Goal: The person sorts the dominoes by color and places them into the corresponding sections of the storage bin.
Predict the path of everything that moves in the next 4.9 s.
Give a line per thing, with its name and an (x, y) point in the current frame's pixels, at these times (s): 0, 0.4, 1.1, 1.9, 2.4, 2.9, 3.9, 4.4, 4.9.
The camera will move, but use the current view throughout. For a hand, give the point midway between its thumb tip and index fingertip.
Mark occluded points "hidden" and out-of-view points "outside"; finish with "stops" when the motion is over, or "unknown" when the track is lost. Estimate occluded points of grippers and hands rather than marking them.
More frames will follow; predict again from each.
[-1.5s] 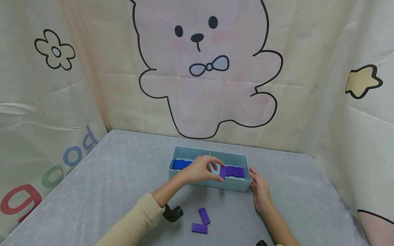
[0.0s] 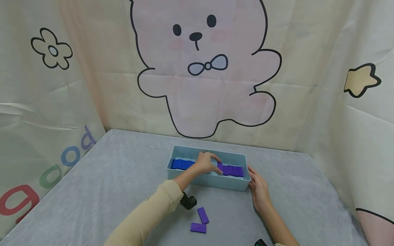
left hand: (225, 169) (225, 170) (220, 169) (221, 173) (222, 168) (221, 167) (219, 198) (213, 207) (206, 215)

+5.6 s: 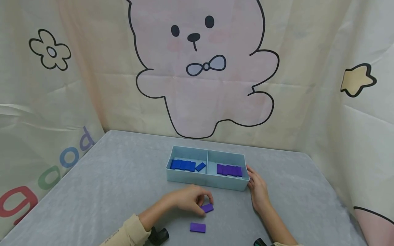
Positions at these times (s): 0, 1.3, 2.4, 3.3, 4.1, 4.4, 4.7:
purple domino: (207, 208) (211, 205) (216, 175) (215, 164) (216, 166) stops
left hand: (211, 212) (213, 207) (219, 177) (219, 165) (220, 167) stops

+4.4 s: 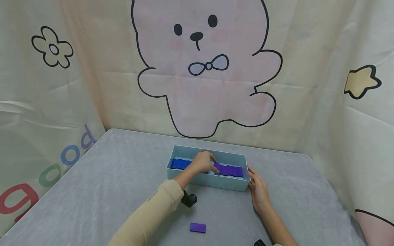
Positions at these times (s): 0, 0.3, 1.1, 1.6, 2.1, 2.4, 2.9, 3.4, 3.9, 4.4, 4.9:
left hand: (221, 169) (221, 170) (218, 172) (219, 170) (222, 167) (221, 165) (220, 163) (220, 179) (217, 208) (209, 223) (203, 229)

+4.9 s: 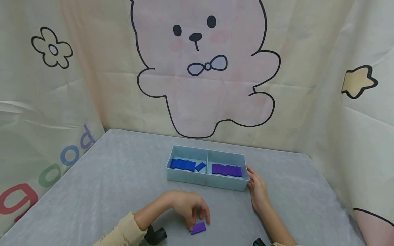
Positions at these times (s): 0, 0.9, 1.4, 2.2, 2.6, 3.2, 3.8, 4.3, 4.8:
purple domino: (198, 228) (209, 221) (215, 197) (214, 172) (211, 163) (213, 164) (212, 164) hidden hidden
left hand: (203, 228) (210, 222) (218, 200) (217, 174) (215, 165) (217, 166) (215, 167) (213, 166) (212, 164)

